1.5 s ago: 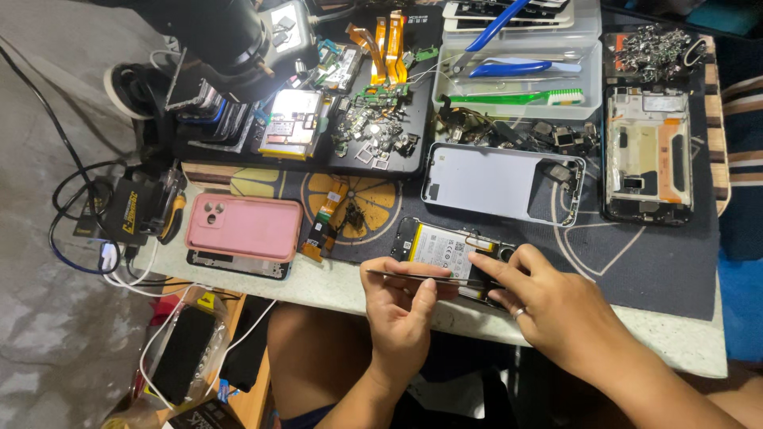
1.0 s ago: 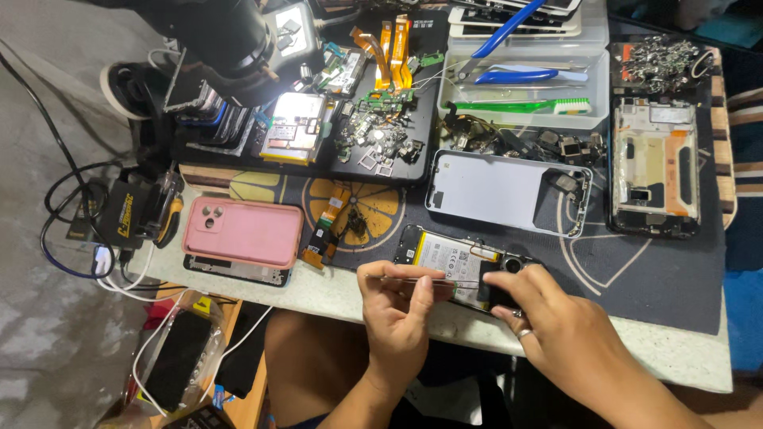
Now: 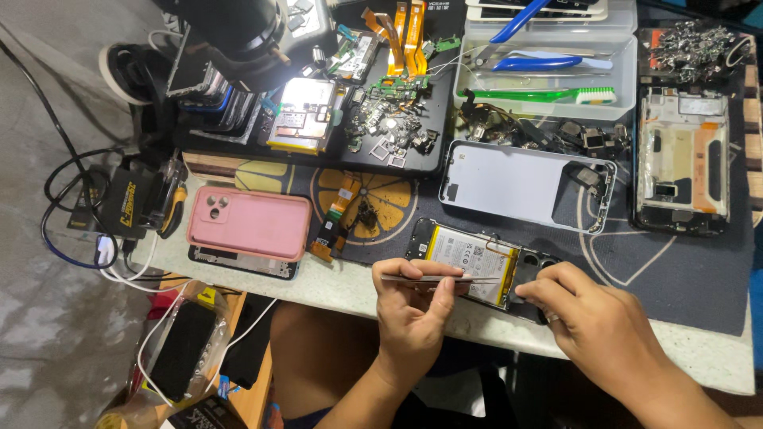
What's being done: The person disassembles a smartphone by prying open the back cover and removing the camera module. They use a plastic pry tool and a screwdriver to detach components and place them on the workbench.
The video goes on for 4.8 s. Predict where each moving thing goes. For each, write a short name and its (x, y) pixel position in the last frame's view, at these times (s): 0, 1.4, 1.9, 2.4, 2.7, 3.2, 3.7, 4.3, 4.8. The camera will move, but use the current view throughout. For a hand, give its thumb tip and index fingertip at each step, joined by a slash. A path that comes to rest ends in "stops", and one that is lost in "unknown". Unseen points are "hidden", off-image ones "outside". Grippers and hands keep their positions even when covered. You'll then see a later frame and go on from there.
metal tweezers: (436, 279) (387, 281) (377, 245) (561, 186) (537, 196) (512, 154) (474, 137) (469, 96) (465, 225)
red-capped screwdriver: hidden (674, 328) (683, 302) (677, 272) (661, 269) (665, 281) (653, 284) (646, 270) (614, 288)
black motherboard cover: (534, 281) (603, 261) (626, 236) (594, 224) (584, 212) (547, 187) stops
left hand: (448, 283)/(418, 272) (403, 282)/(385, 272) (381, 257)/(374, 246) (593, 203)/(608, 164) (569, 206)/(566, 189) (527, 163)/(522, 136) (466, 106)/(491, 120) (451, 88)/(467, 88) (474, 281)/(482, 269)
right hand: (546, 311)/(527, 287) (649, 267)/(643, 260) (666, 241)/(691, 227) (620, 238)/(644, 221) (609, 229)/(622, 216) (683, 203)/(633, 213) (623, 231)/(610, 241) (588, 265)/(593, 264) (556, 287)/(564, 253)

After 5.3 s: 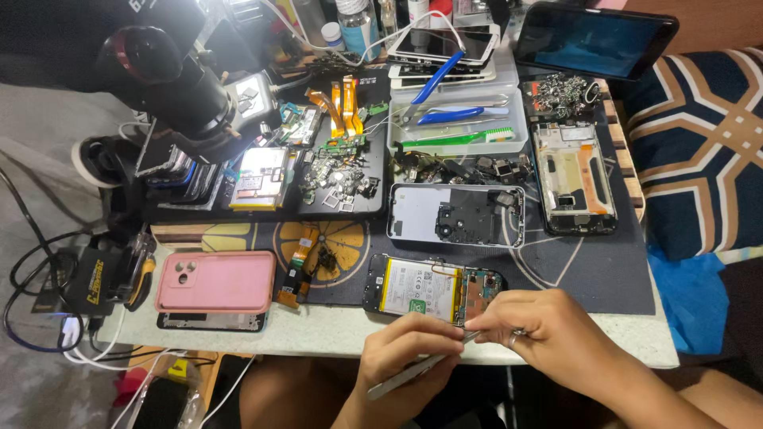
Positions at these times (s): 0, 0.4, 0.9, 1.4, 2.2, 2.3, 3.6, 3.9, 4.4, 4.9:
metal tweezers: (417, 367) (406, 363) (417, 378) (432, 354) (455, 332) (455, 331) (463, 308) (463, 307) (462, 307) (395, 348)
red-capped screwdriver: (517, 334) (549, 311) (517, 338) (526, 299) (507, 295) (507, 294) (509, 321) (510, 321) (510, 319) (498, 289)
small orange flex cable: (442, 271) (442, 271) (442, 271) (442, 271) (442, 271) (442, 271) (442, 271) (442, 271) (442, 271) (465, 266)
left hand: (457, 357)/(455, 346) (443, 351)/(442, 347) (456, 369)/(454, 364) (448, 343)/(447, 337) (466, 324)/(465, 309) (466, 324)/(465, 308) (474, 325)/(475, 310) (471, 321)/(472, 310) (470, 325)/(472, 312) (420, 314)/(416, 306)
right hand: (490, 339)/(469, 321) (506, 313)/(495, 300) (491, 337)/(479, 327) (497, 302)/(488, 282) (484, 305)/(479, 273) (484, 305)/(479, 273) (513, 316)/(470, 290) (515, 317)/(469, 290) (514, 316)/(471, 291) (474, 283)/(473, 264)

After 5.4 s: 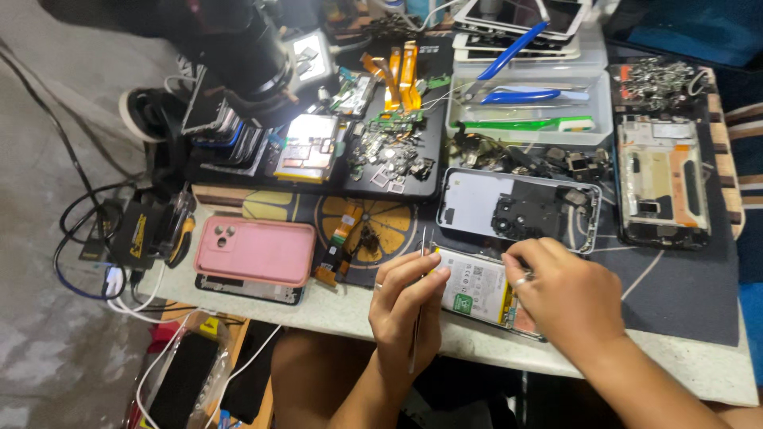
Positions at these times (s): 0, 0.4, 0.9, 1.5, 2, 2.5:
metal tweezers: (418, 304) (423, 299) (420, 296) (414, 290) stops
red-capped screwdriver: (572, 295) (590, 296) (613, 297) (571, 301) stops
small orange flex cable: (496, 224) (479, 195) (463, 214) stops
right hand: (506, 262)/(513, 259) (498, 209)/(502, 204) (546, 307)/(575, 283) (546, 342)/(558, 273) (532, 339)/(556, 265) (531, 338)/(548, 267)

